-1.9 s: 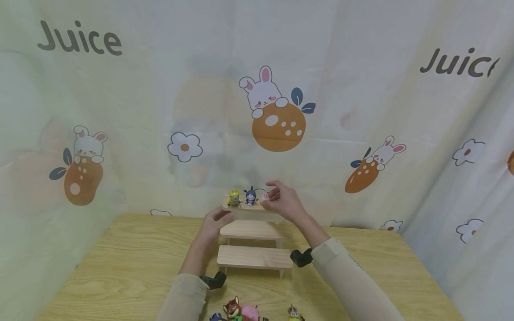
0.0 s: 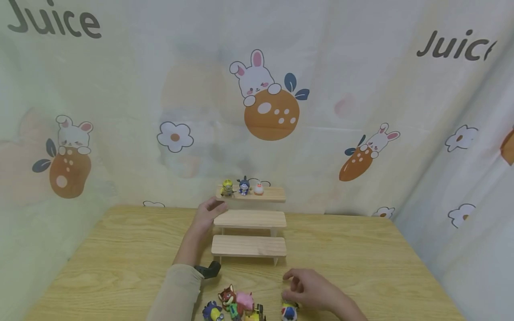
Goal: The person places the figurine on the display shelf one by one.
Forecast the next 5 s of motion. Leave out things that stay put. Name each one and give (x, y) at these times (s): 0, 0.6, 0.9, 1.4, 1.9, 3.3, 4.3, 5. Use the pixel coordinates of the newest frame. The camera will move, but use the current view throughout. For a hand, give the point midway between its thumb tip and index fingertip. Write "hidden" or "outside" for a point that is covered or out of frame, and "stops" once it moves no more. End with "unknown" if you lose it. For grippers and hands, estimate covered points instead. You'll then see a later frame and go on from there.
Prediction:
yellow figurine with brown top and red accents: (289, 309) (287, 305) (287, 300) (284, 287) (283, 282) (283, 285) (286, 228) (278, 190)
right hand: (289, 283) (288, 292) (287, 293) (286, 281) (287, 276) (288, 282) (294, 221) (286, 186)

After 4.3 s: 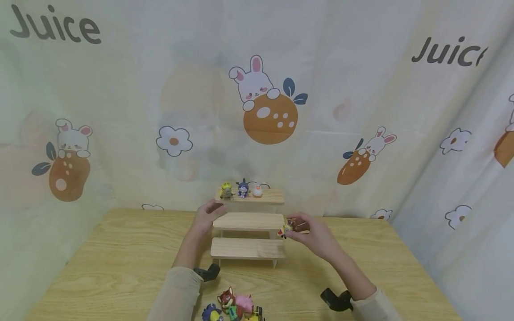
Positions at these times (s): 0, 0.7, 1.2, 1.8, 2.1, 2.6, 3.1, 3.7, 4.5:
yellow figurine with brown top and red accents: (285, 230) (277, 193) (275, 187) stops
right hand: (293, 224) (284, 188) (279, 182) (278, 182) (279, 183) (282, 180) (293, 201) (267, 252) (244, 293)

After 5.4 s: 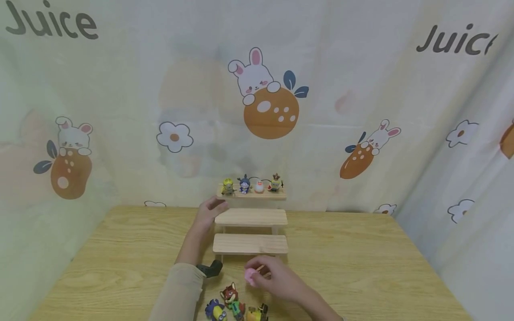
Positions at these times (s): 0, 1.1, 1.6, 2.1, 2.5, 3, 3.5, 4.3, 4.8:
pink pig figurine: (251, 276) (258, 250) (257, 245) (246, 227) (235, 212) stops
right hand: (255, 268) (267, 244) (265, 242) (253, 226) (240, 213) (239, 211) (238, 212) (256, 225) (275, 243)

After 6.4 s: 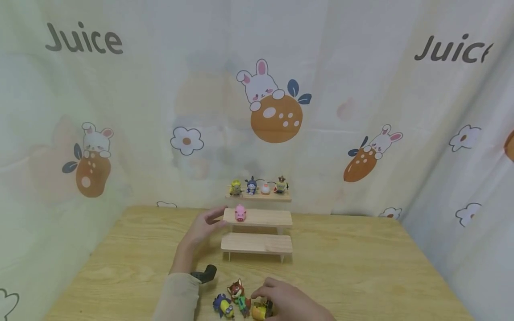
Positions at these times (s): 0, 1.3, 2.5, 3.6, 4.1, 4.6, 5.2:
yellow-orange figurine with black feet: (261, 310) (273, 286) (275, 286) (278, 248) (269, 214) (260, 209) (256, 209)
right hand: (264, 306) (280, 276) (279, 284) (281, 245) (272, 211) (264, 205) (262, 206)

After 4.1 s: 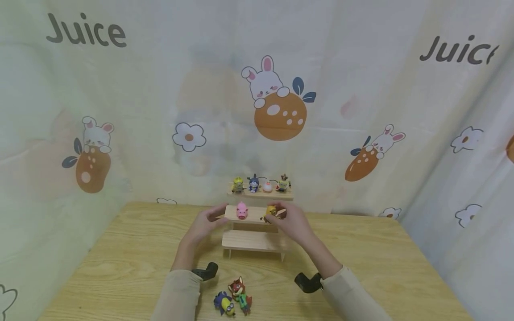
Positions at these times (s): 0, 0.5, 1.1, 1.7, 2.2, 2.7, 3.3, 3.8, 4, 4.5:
yellow-orange figurine with black feet: (271, 212) (262, 207) (258, 207) stops
right hand: (274, 210) (266, 204) (263, 204) stops

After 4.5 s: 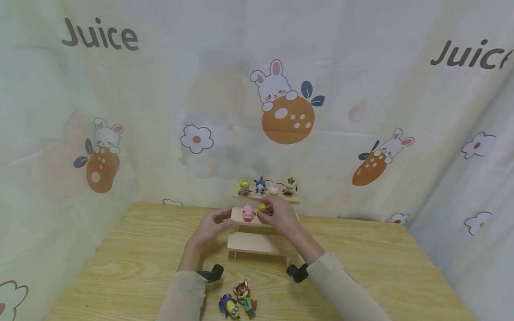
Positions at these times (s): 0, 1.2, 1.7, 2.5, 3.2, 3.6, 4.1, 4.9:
right hand: (267, 206) (269, 209) (270, 210) (269, 210) (268, 212) (268, 217) (271, 208) (270, 208)

